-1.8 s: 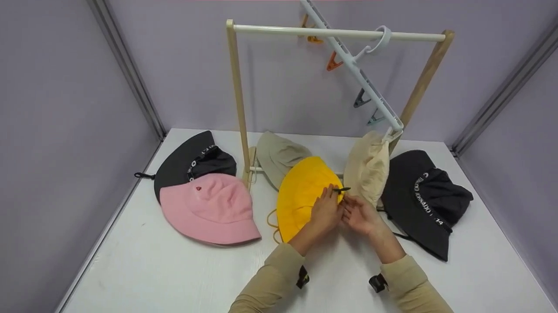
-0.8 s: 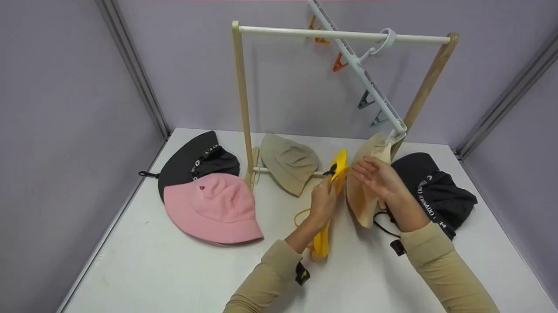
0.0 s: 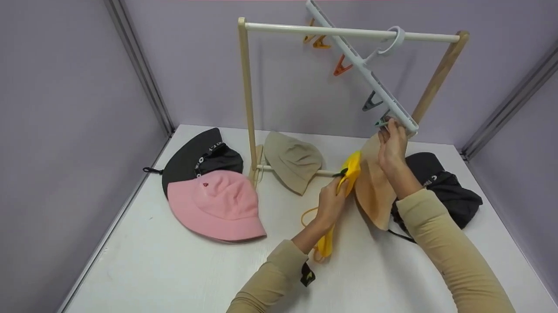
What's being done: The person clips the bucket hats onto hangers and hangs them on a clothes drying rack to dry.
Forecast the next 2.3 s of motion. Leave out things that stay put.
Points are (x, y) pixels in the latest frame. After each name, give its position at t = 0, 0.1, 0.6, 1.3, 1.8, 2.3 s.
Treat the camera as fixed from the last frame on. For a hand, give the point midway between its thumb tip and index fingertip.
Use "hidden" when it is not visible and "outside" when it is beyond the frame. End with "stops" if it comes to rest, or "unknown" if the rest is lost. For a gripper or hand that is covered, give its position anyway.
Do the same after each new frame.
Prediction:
yellow bucket hat: (342, 193) (342, 193) (350, 184) (358, 168) (362, 165) hidden
pale blue clip hanger: (361, 64) (360, 64) (356, 68) (350, 71) (350, 71) hidden
left hand: (347, 182) (348, 181) (348, 165) (362, 146) (368, 143) unknown

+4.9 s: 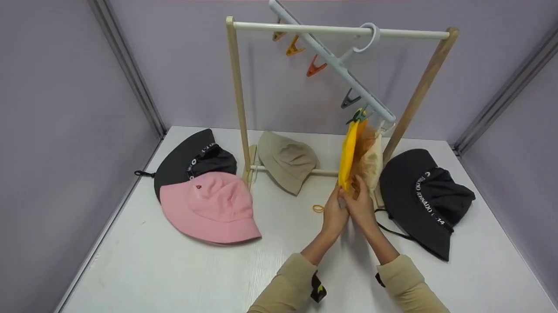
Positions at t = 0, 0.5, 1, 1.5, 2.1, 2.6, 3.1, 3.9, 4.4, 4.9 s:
khaki bucket hat: (287, 160) (287, 160) (287, 160) (285, 160) (292, 168) (293, 169) (291, 174) (292, 176) stops
left hand: (344, 193) (305, 192) (278, 181) (285, 183) (290, 193) (288, 193) (280, 197) (289, 196) (282, 191) (300, 196)
right hand: (348, 182) (331, 181) (297, 187) (302, 187) (307, 188) unknown

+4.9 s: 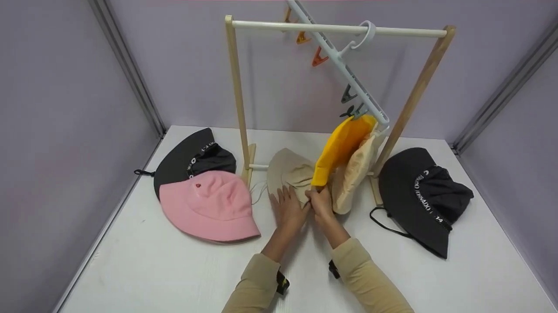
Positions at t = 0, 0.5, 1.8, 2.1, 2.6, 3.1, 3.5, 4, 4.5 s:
khaki bucket hat: (291, 177) (290, 179) (285, 169) (296, 170) (304, 172) (311, 173) (307, 170) (308, 173) hidden
left hand: (299, 194) (295, 204) (292, 183) (298, 187) (303, 184) (312, 186) (322, 174) (320, 177) unknown
right hand: (312, 186) (313, 187) (288, 178) (299, 172) (309, 176) (325, 173) (320, 166) (333, 155) unknown

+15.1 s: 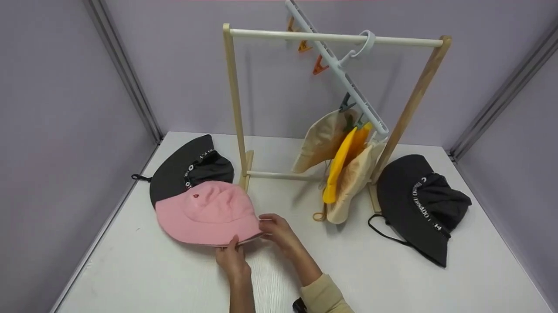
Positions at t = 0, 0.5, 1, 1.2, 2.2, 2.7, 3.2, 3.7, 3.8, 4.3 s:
pink bucket hat: (210, 214) (228, 214) (252, 215) (258, 216) (285, 212) (287, 213) (286, 214) (281, 210) (281, 211) (287, 192)
left hand: (229, 235) (253, 230) (262, 226) (251, 222) (265, 215) (253, 214) (274, 192) (279, 177) (279, 176) (274, 166)
right hand: (258, 221) (270, 217) (283, 217) (291, 217) (309, 203) (307, 197) (292, 207) (282, 209) (281, 208) (276, 207)

